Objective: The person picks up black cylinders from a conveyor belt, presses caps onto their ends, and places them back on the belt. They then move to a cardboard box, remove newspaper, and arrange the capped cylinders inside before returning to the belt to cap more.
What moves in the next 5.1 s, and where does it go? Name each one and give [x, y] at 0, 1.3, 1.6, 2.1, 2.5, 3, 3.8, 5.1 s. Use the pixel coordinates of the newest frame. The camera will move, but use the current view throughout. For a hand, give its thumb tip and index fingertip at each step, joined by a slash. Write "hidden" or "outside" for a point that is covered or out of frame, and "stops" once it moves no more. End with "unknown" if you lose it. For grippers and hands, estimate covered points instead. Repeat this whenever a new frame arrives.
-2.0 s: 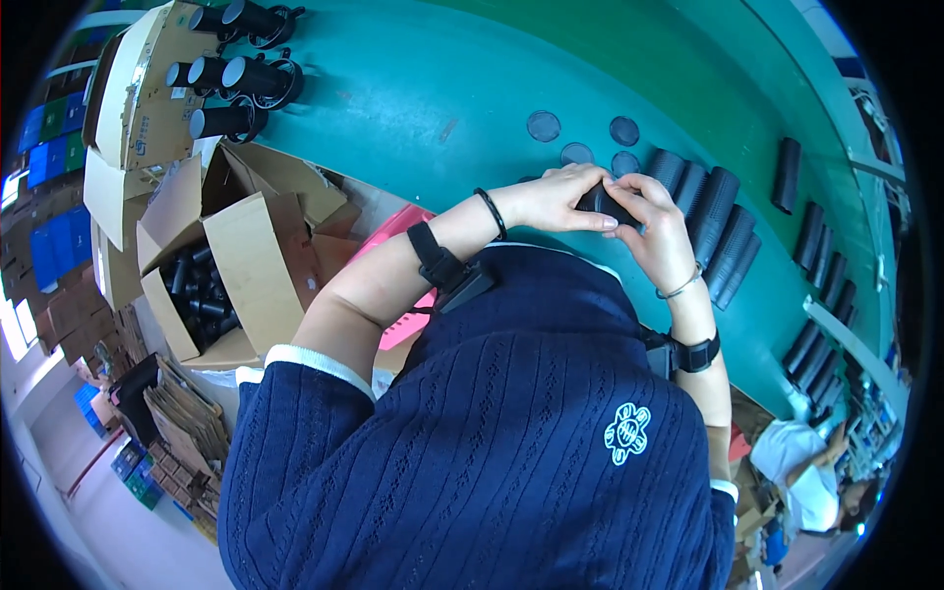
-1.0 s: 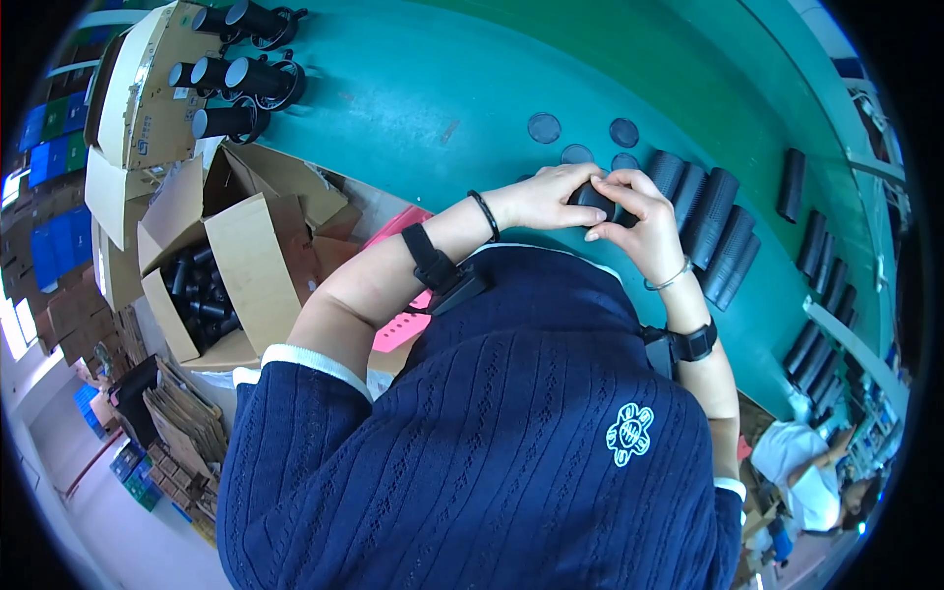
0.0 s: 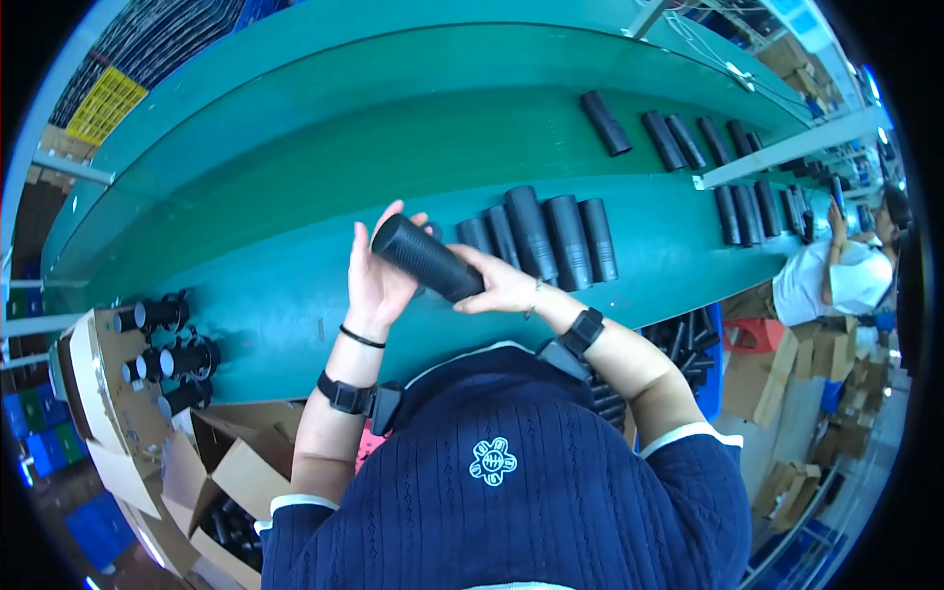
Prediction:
black cylinder: [428, 258] [527, 146] stops
black cylinder: [475, 239] [459, 306] [435, 332] [402, 314] [403, 303] [489, 125] [501, 145] [501, 145]
black cylinder: [531, 233] [531, 233] [531, 233] [531, 233] [531, 233] [531, 233] [509, 261] [418, 325]
round black cap: hidden hidden hidden hidden hidden hidden [513, 229] [417, 300]
left hand: [363, 226]/[403, 208] [469, 332]/[455, 280] [451, 356]/[432, 307] [359, 307]/[377, 285] [369, 301]/[377, 282] [469, 250]/[454, 245] [533, 268]/[509, 219] [438, 313]/[412, 284]
right hand: [459, 309]/[443, 246] [476, 289]/[460, 281] [452, 319]/[438, 310] [436, 352]/[400, 303] [445, 315]/[404, 273] [487, 149]/[499, 116] [513, 252]/[512, 217] [429, 297]/[406, 279]

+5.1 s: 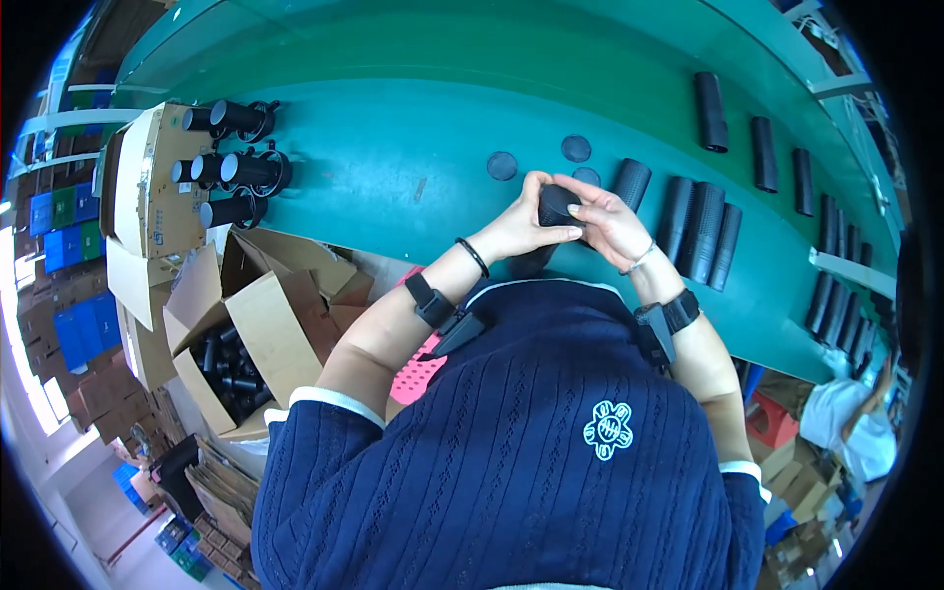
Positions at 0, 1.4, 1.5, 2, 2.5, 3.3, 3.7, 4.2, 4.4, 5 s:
black cylinder: [546, 229] [474, 237] [466, 232] [479, 224] [520, 218] [542, 217] [551, 215] [549, 215] [547, 218] [545, 206]
round black cap: [501, 165] [501, 165] [501, 165] [515, 183] [598, 182] [554, 209] [561, 208] [559, 208] [552, 214] [540, 208]
round black cap: [561, 204] [554, 171] stops
left hand: [573, 228]/[556, 185] [510, 241]/[496, 204] [502, 233]/[495, 201] [497, 223]/[502, 181] [546, 231]/[554, 183] [564, 246]/[556, 192] [566, 234]/[558, 198] [564, 230]/[558, 201] [559, 233]/[554, 201] [559, 225]/[547, 170]
right hand: [576, 207]/[557, 177] [571, 171]/[558, 159] [556, 153]/[549, 136] [527, 208]/[504, 170] [622, 187]/[596, 149] [565, 233]/[548, 189] [568, 230]/[548, 192] [562, 234]/[546, 193] [554, 233]/[543, 198] [547, 198]/[547, 198]

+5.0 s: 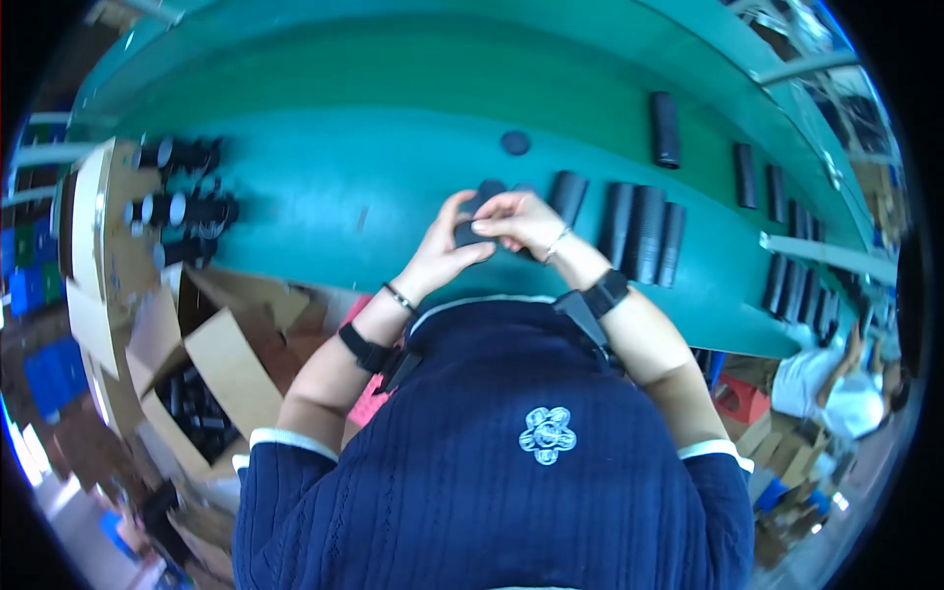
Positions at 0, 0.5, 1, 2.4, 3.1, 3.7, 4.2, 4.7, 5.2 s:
black cylinder: [475, 232] [626, 141] [618, 95] [673, 130] stops
black cylinder: [565, 202] [565, 202] [564, 225] [566, 76] [649, 113] stops
black cylinder: [646, 233] [646, 233] [646, 233] [646, 233] [656, 234] [565, 253] [577, 252] [538, 264] [538, 268]
round black cap: hidden hidden hidden hidden hidden [566, 251] [582, 248] [550, 251] [545, 261]
left hand: [490, 248]/[475, 195] [551, 153]/[538, 150] [554, 252]/[570, 204] [452, 183]/[463, 179] [560, 185]/[567, 186] [558, 284]/[572, 236] [578, 277]/[584, 230] [548, 281]/[550, 241] [542, 294]/[547, 244]
right hand: [476, 223]/[477, 222] [605, 189]/[633, 151] [616, 126]/[633, 103] [539, 110]/[571, 83] [626, 237]/[676, 206] [589, 247]/[575, 230] [598, 242]/[587, 226] [547, 273]/[553, 234] [546, 292]/[549, 238]

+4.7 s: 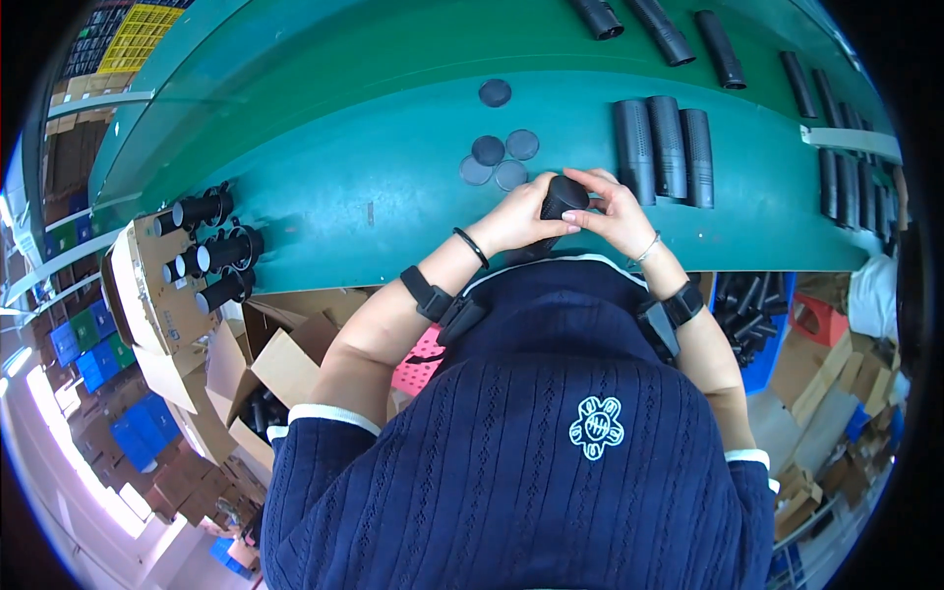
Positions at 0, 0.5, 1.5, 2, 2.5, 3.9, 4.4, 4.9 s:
black cylinder: [556, 211] [549, 216] [540, 238] [518, 237] [428, 230] [478, 221] stops
round black cap: [494, 93] [494, 93] [494, 93] [494, 93] [510, 88] [545, 189] [525, 198] [528, 200]
round black cap: [568, 193] [562, 206] [563, 228] [571, 199] hidden hidden [559, 157] [559, 157]
left hand: [574, 226]/[566, 182] [567, 243]/[560, 187] [555, 261]/[543, 222] [547, 256]/[531, 217] [485, 223]/[469, 174] [535, 231]/[530, 176] [547, 230]/[534, 177] [545, 221]/[537, 185]
right hand: [568, 219]/[566, 174] [569, 240]/[558, 180] [570, 245]/[553, 216] [578, 199]/[558, 189] [520, 103]/[513, 68] [558, 204]/[536, 160] [549, 218]/[523, 178] [549, 221]/[519, 186]

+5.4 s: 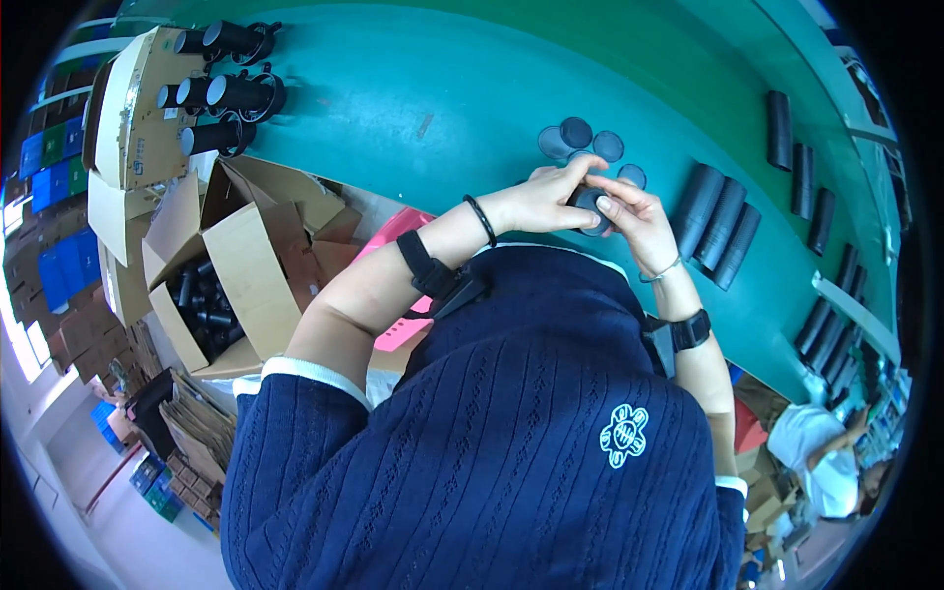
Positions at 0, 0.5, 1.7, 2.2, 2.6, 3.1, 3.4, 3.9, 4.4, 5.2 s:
black cylinder: [588, 206] [589, 199] [859, 227] stops
black cylinder: [696, 208] [696, 208] [682, 207] [677, 244] [695, 234] [686, 240] [726, 217] [723, 55] [758, 92] [758, 92]
black cylinder: [720, 224] [720, 224] [720, 224] [720, 224] [720, 224] [720, 224] [720, 224] [720, 224] [699, 234] [661, 251]
round black cap: [592, 208] [562, 199] hidden hidden hidden hidden hidden hidden hidden hidden
left hand: [598, 224]/[602, 172] [572, 214]/[573, 143] [663, 223]/[676, 185] [661, 259]/[670, 221] [666, 172]/[678, 180] [660, 284]/[688, 243] [669, 252]/[700, 202] [579, 120]/[584, 113] [562, 133]/[569, 130] [653, 283]/[686, 237]
right hand: [597, 204]/[588, 180] [566, 194]/[563, 169] [711, 192]/[699, 178] [658, 252]/[664, 215] [642, 267]/[673, 204] [652, 227]/[671, 190] [688, 217]/[710, 187] [675, 89]/[706, 65] [702, 176]/[741, 150] [686, 263]/[686, 236]

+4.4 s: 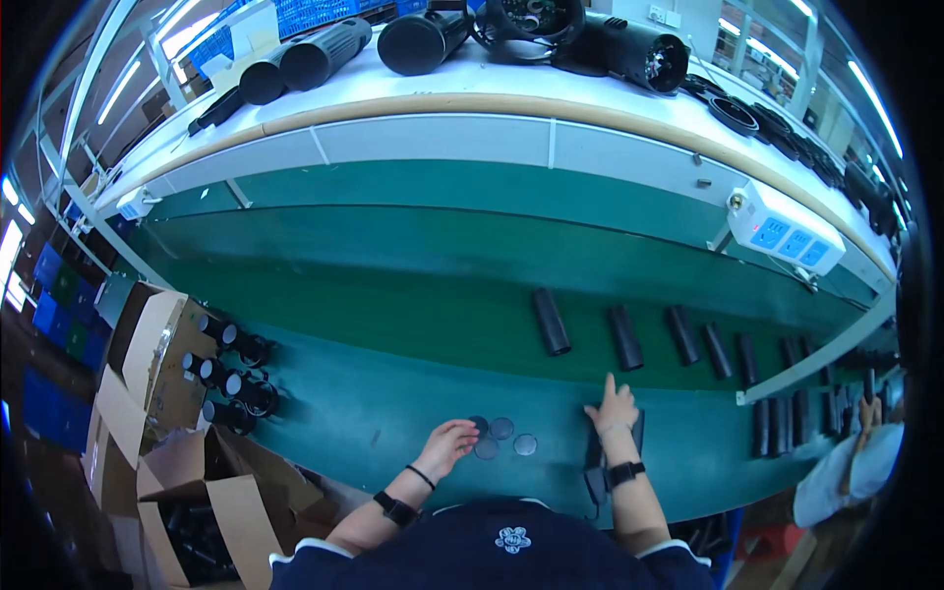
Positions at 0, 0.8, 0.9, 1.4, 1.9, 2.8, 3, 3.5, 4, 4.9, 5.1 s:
black cylinder: [587, 447] [557, 480] [558, 481] [564, 473] [554, 469] [547, 464] [544, 467] [549, 460] [538, 442] [530, 326] [530, 326]
black cylinder: [636, 431] [636, 431] [636, 431] [636, 431] [636, 431] [636, 431] [636, 431] [636, 431] [636, 431] [603, 448] [556, 458]
left hand: [467, 428]/[473, 424] [556, 502]/[572, 462] [555, 504]/[571, 463] [568, 493]/[574, 453] [566, 480]/[565, 446] [547, 482]/[551, 448] [544, 484]/[548, 450] [539, 477]/[554, 438] [504, 435]/[514, 419] [497, 427]/[505, 425] [546, 453]/[552, 431]
right hand: [588, 410]/[611, 371] [576, 479]/[571, 460] [575, 483]/[570, 465] [581, 469]/[573, 455] [584, 457]/[575, 447] [546, 480]/[559, 446] [542, 481]/[556, 448] [542, 487]/[560, 438] [550, 470]/[558, 421] [583, 455]/[611, 423] [542, 477]/[566, 433]

